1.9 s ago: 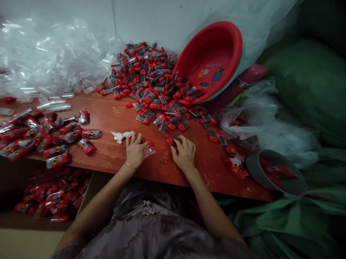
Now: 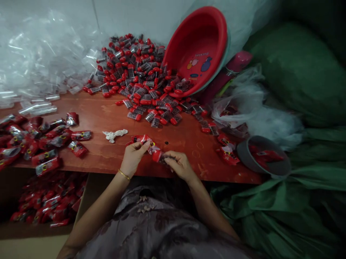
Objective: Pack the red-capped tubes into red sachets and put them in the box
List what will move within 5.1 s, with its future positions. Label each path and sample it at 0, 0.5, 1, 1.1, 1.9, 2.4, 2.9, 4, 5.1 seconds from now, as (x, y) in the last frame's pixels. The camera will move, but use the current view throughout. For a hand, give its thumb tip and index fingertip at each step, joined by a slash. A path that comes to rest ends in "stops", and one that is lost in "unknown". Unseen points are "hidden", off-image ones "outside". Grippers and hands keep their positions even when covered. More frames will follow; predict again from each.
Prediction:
red-capped tube: (162, 157) (162, 156) (156, 154) (153, 152) (164, 144) (176, 148) (175, 150) (175, 152) hidden
red printed sachet: (148, 144) (149, 144) (145, 145) (146, 142) (160, 140) (173, 148) (173, 151) (174, 152) hidden
left hand: (153, 142)/(151, 144) (158, 147)/(155, 146) (159, 145)/(160, 145) (161, 147)/(163, 145) (163, 148)/(165, 145) (172, 155)/(173, 148) (172, 157)/(174, 151) (169, 157)/(170, 151) (59, 143)/(40, 140)
right hand: (165, 159)/(161, 162) (163, 158)/(159, 159) (157, 153)/(152, 156) (158, 152)/(153, 155) (169, 153)/(166, 146) (180, 151)/(177, 152) (175, 156)/(173, 151) (171, 156)/(172, 154) (174, 129)/(180, 122)

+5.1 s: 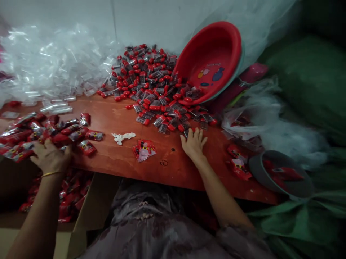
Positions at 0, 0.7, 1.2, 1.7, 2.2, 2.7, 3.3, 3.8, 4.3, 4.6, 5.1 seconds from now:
red-capped tube: hidden (192, 135) (192, 135) (192, 135) (192, 135) (182, 143) (177, 165) (171, 163) (170, 154) (167, 153) (161, 149)
red printed sachet: (144, 150) (144, 150) (144, 150) (152, 139) (155, 145) (158, 148) (157, 147) (161, 152) (162, 146) (158, 146) (155, 143)
left hand: (72, 141)/(56, 136) (131, 139)/(130, 132) (146, 147)/(147, 144) unknown
right hand: (182, 136)/(188, 129) (168, 146)/(171, 139) (168, 144)/(170, 138) (159, 144)/(157, 153) (166, 146)/(162, 149) (191, 145)/(183, 139) (177, 166)/(174, 168) (172, 166)/(170, 169) (171, 154)/(169, 157) (166, 155)/(165, 157) (164, 153)/(162, 158)

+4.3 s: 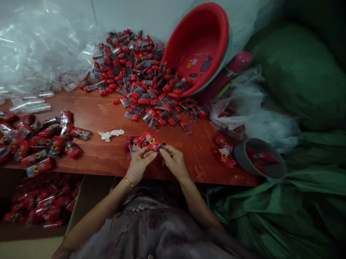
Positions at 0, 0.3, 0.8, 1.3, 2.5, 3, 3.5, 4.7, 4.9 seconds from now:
red-capped tube: (160, 149) (157, 149) (150, 145) hidden hidden hidden hidden hidden hidden
red printed sachet: (151, 142) (147, 142) (144, 140) (82, 132) (62, 134) stops
red-capped tube: hidden hidden hidden hidden (170, 139) (170, 139) (170, 139) (158, 155) (158, 153)
red printed sachet: hidden hidden hidden (136, 146) (136, 146) (146, 143) (141, 140) (145, 144) (144, 142)
left hand: (157, 152)/(154, 148) (154, 144)/(152, 145) (150, 145)/(151, 149) (88, 132)/(97, 134) (139, 143)/(140, 141) (150, 145)/(148, 145) (143, 138)/(142, 141) (149, 145)/(147, 146) (153, 149)/(149, 145)
right hand: (160, 150)/(158, 153) (156, 151)/(154, 153) (153, 149)/(151, 154) (167, 131)/(171, 127) (156, 148)/(155, 144) (152, 144)/(152, 153) (167, 143)/(172, 136) (157, 163)/(155, 151) (156, 160)/(154, 148)

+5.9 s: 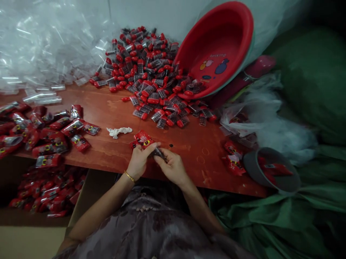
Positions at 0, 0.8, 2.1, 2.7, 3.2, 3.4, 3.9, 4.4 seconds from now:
red-capped tube: (156, 150) (150, 146) (130, 143) (128, 148) hidden hidden hidden hidden
red printed sachet: (144, 140) (142, 137) (123, 142) (124, 146) hidden hidden hidden hidden
red-capped tube: hidden hidden hidden hidden (161, 129) (170, 141) (173, 139) (174, 138)
left hand: (158, 143)/(158, 143) (151, 141)/(155, 141) (132, 142)/(142, 146) (132, 146)/(143, 152) (74, 130)/(95, 128) (130, 147)/(128, 138) (116, 132)/(117, 132) (145, 143)/(145, 142)
right hand: (154, 156)/(151, 153) (151, 153)/(154, 152) (129, 150)/(129, 142) (125, 157)/(128, 152) (161, 131)/(160, 123) (170, 146)/(169, 136) (171, 150)/(171, 142) (171, 150)/(171, 143)

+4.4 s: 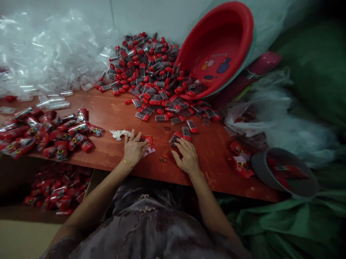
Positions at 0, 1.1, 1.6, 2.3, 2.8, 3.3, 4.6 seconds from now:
red-capped tube: (175, 140) (175, 140) (177, 137) (168, 160) (166, 157) (162, 152) (160, 152)
red printed sachet: (148, 145) (154, 142) (151, 143) (155, 147) (155, 147) (152, 142) (154, 144)
left hand: (147, 145)/(148, 143) (156, 145)/(154, 142) (154, 143)/(149, 146) (154, 144)/(153, 147) (157, 147)/(155, 144) (157, 146)/(158, 149) (165, 148)/(164, 152)
right hand: (173, 151)/(173, 144) (158, 146)/(159, 154) (170, 137)/(176, 142) (171, 163)/(169, 161) (168, 158)/(166, 157) (165, 154)/(162, 154) (161, 159)/(157, 157)

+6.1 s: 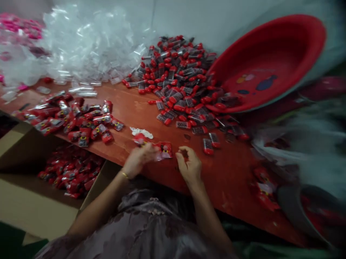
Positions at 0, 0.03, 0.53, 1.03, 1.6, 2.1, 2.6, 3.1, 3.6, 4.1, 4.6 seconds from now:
red printed sachet: (142, 140) (131, 137) hidden hidden hidden hidden hidden hidden hidden hidden hidden
red-capped tube: (208, 146) (208, 146) (208, 146) (208, 146) (208, 146) (208, 146) (208, 146) (209, 149) (203, 153) (207, 161) (194, 176)
red printed sachet: (164, 150) (164, 150) (164, 150) (164, 150) (164, 150) (172, 156) (180, 153) (177, 155) (174, 156) (176, 155) (178, 159)
left hand: (148, 142)/(151, 146) (139, 137)/(142, 142) (152, 140)/(150, 133) (147, 134)/(147, 129) (167, 151)/(169, 150) (172, 153)/(171, 152) (183, 155)/(178, 148) (183, 152)/(175, 153) (179, 151)/(172, 153) (180, 151)/(176, 153) (185, 159)/(181, 158)
right hand: (178, 154)/(181, 150) (181, 152)/(183, 148) (199, 152)/(200, 144) (197, 152)/(200, 144) (197, 152)/(201, 145) (198, 153)/(204, 146) (183, 156)/(180, 164) (205, 151)/(196, 143) (200, 158)/(200, 145) (209, 164)/(202, 158) (193, 171)/(185, 172)

